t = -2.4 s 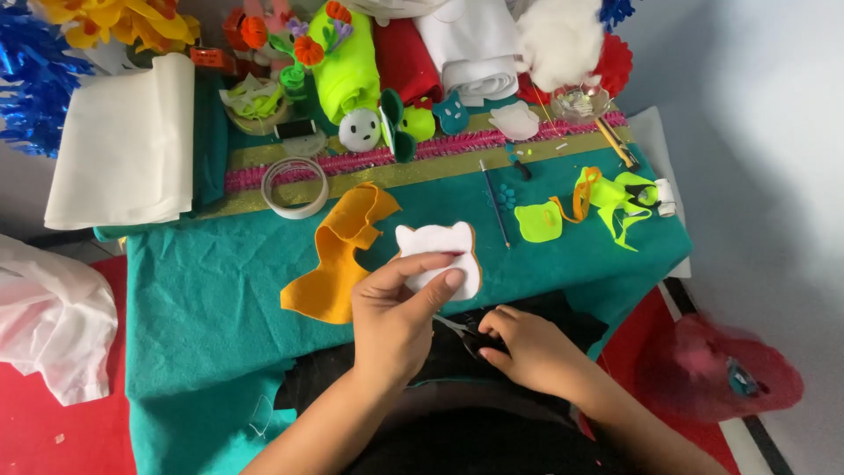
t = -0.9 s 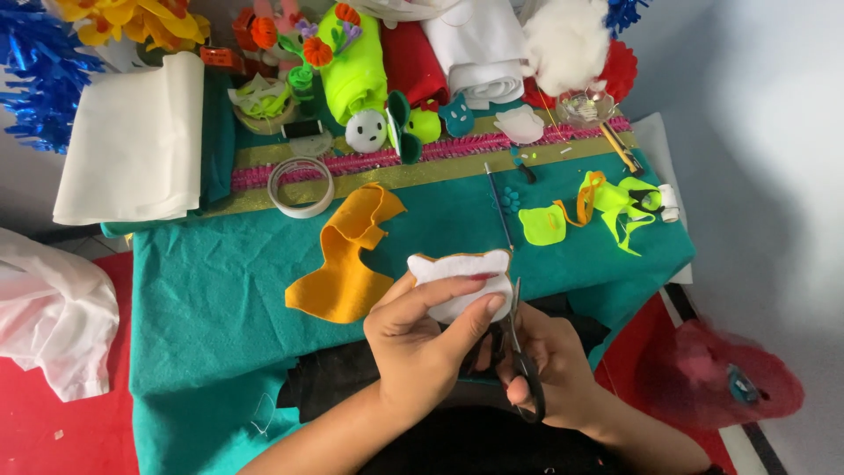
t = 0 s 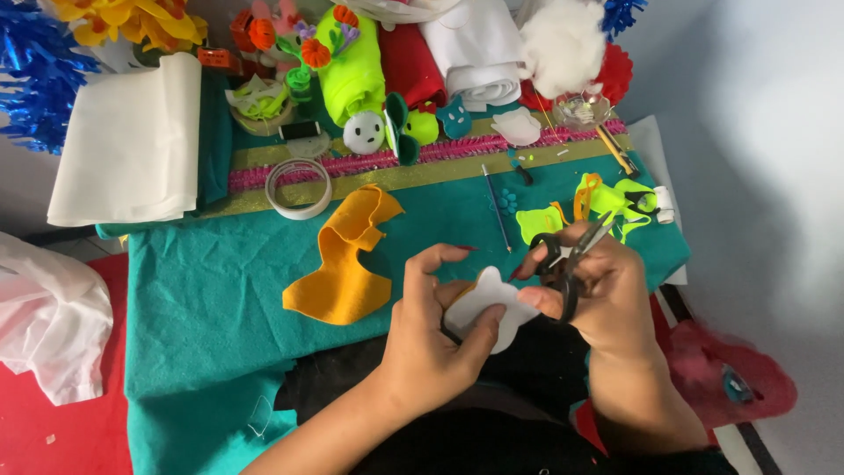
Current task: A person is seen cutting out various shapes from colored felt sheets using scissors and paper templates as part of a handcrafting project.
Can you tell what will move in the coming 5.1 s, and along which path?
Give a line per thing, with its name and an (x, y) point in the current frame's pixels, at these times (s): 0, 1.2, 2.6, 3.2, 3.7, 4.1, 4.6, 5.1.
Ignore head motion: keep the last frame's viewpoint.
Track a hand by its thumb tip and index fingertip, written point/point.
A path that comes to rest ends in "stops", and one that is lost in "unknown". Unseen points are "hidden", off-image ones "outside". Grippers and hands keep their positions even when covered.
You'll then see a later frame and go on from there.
white and orange felt cat-head cutout: (488, 311) (448, 277) (472, 309) (468, 305) (473, 305) (477, 308) (486, 317) (483, 314)
black-handled scissors: (567, 261) (551, 280) (550, 369) (542, 368) (545, 371) stops
left hand: (497, 313)/(462, 259) (472, 279)/(470, 262) (508, 324)/(462, 291) (506, 324)/(445, 287) (509, 325)/(439, 279) (511, 326)/(439, 282) (520, 336)/(446, 282) (517, 334)/(447, 281)
right hand: (525, 300)/(558, 259) (489, 296)/(517, 274) (576, 416)/(525, 382) (549, 425)/(528, 385) (574, 420)/(524, 386) (568, 424)/(523, 383) (579, 426)/(526, 381) (573, 422)/(521, 375)

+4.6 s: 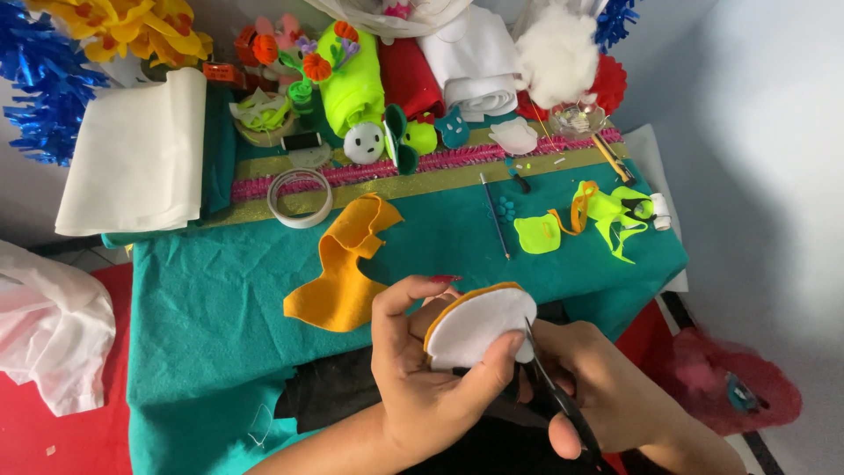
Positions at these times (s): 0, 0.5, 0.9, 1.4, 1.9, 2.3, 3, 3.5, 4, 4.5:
black-handled scissors: (545, 380) (544, 377) (553, 381) (547, 380) (553, 381) (555, 383) (558, 373) (562, 374) (564, 379) (556, 375)
left hand: (513, 344)/(441, 291) (511, 341)/(441, 290) (521, 343)/(453, 293) (520, 345)/(451, 302) (524, 345)/(464, 301) (526, 348)/(465, 303) (520, 335)/(486, 327) (533, 343)/(487, 312) (527, 346)/(482, 296) (524, 339)/(475, 285)
right hand: (570, 431)/(521, 389) (565, 428)/(517, 383) (584, 433)/(511, 386) (563, 431)/(509, 372) (575, 429)/(525, 387) (575, 430)/(487, 353) (585, 419)/(508, 366) (582, 427)/(520, 370) (591, 432)/(502, 359) (576, 430)/(534, 379)

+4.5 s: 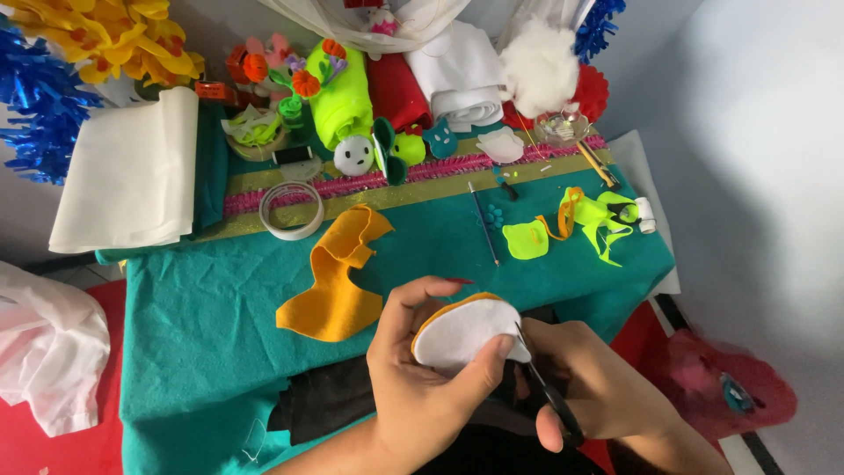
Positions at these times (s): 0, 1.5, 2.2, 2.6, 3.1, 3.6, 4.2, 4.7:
white and orange felt cat-head cutout: (468, 331) (474, 334) (478, 334) (479, 334) (480, 340) (480, 343) (480, 356) (482, 361)
black-handled scissors: (538, 377) (540, 375) (543, 379) (543, 376) (544, 380) (545, 382) (545, 388) (547, 393)
left hand: (505, 343)/(457, 292) (513, 340)/(483, 329) (509, 336)/(488, 332) (509, 335)/(486, 331) (515, 337)/(505, 335) (513, 339)/(511, 327) (515, 347)/(498, 346) (514, 360)/(500, 346)
right hand: (554, 430)/(519, 382) (557, 424)/(502, 373) (561, 426)/(498, 375) (556, 426)/(505, 378) (557, 425)/(495, 371) (550, 433)/(521, 381) (553, 447)/(525, 384) (549, 444)/(533, 387)

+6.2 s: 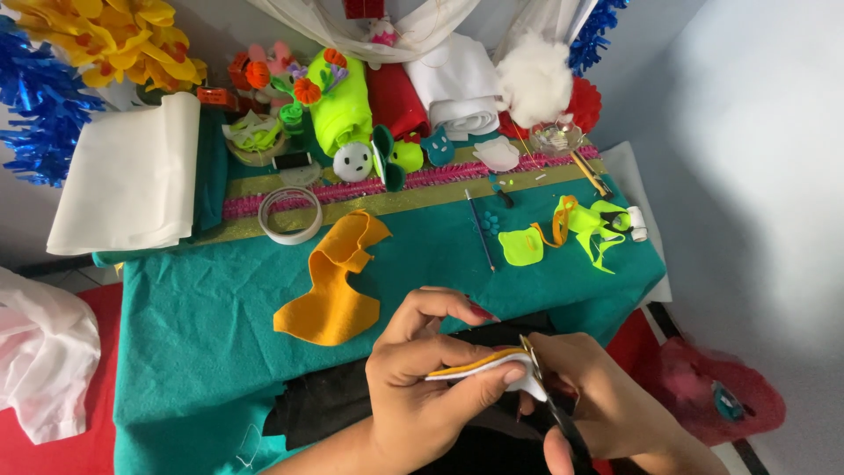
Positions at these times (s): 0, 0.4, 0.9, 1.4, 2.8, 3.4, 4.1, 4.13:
white and orange felt cat-head cutout: (485, 367) (486, 368) (488, 368) (484, 372) (423, 282) (414, 263) (455, 303) (458, 306)
black-handled scissors: (550, 398) (552, 401) (551, 398) (550, 401) (529, 307) (457, 300) (447, 338) (447, 338)
left hand: (515, 369)/(508, 354) (517, 370)/(505, 356) (517, 370)/(505, 353) (517, 377)/(504, 363) (438, 261)/(434, 277) (395, 253)/(410, 245) (439, 309)/(449, 306) (438, 312)/(445, 317)
right hand: (562, 451)/(512, 390) (567, 460)/(518, 395) (561, 444)/(501, 387) (553, 470)/(561, 400) (511, 345)/(549, 321) (477, 320)/(468, 275) (438, 269)/(457, 289) (437, 275)/(458, 293)

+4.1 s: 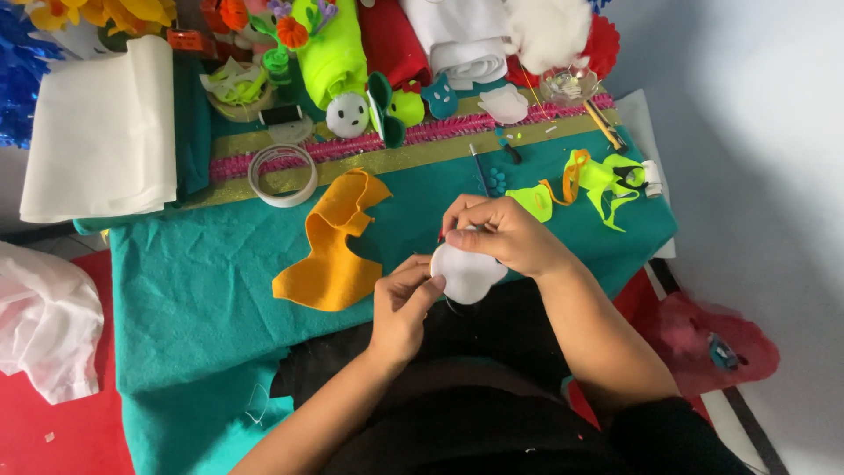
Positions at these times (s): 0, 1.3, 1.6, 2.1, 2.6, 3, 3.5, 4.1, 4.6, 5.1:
white and orange felt cat-head cutout: (466, 270) (418, 236) (387, 225) stops
black-handled scissors: (455, 306) (455, 306) (451, 269) (466, 189) (447, 196) stops
left hand: (445, 276)/(452, 281) (414, 243)/(414, 285) (387, 223)/(399, 252) (378, 218)/(397, 233) (380, 220)/(397, 233) (379, 220)/(396, 232) (380, 218)/(398, 230) stops
right hand: (444, 237)/(466, 256) (470, 244)/(478, 224) (470, 295)/(479, 268) (480, 201)/(477, 185) (472, 232)/(480, 238) (447, 254)/(458, 260) (463, 263)/(469, 263) (467, 301)/(466, 300) (623, 193)/(615, 185) (541, 198)/(547, 203)

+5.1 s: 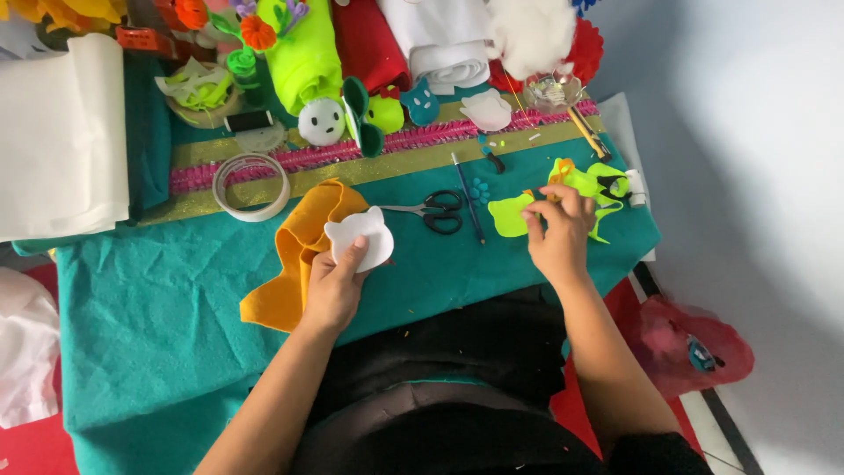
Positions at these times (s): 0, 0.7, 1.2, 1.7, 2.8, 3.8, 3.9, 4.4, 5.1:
white and orange felt cat-head cutout: (359, 240) (358, 241) (359, 241) (366, 243) (381, 254) (419, 283) (418, 284) (416, 283) (409, 289)
lime green felt cat-head cutout: (510, 215) (510, 215) (510, 215) (520, 191) (412, 254) stops
thin orange felt strip: (557, 177) (557, 177) (559, 178) hidden (477, 229) stops
left hand: (361, 236)/(379, 245) (361, 235)/(379, 242) (362, 235)/(379, 244) (365, 243)/(381, 255) (385, 258)/(383, 282) (427, 288)/(417, 302) (426, 294)/(407, 306) (394, 271)/(389, 308) (387, 261)/(387, 300)
right hand: (524, 210)/(530, 215) (572, 181)/(570, 183) (549, 190)/(552, 186) (545, 180)/(548, 179) (702, 172)/(655, 201) (444, 277)/(439, 256) (430, 265)/(429, 267) (427, 260)/(432, 274) (419, 262)/(423, 283)

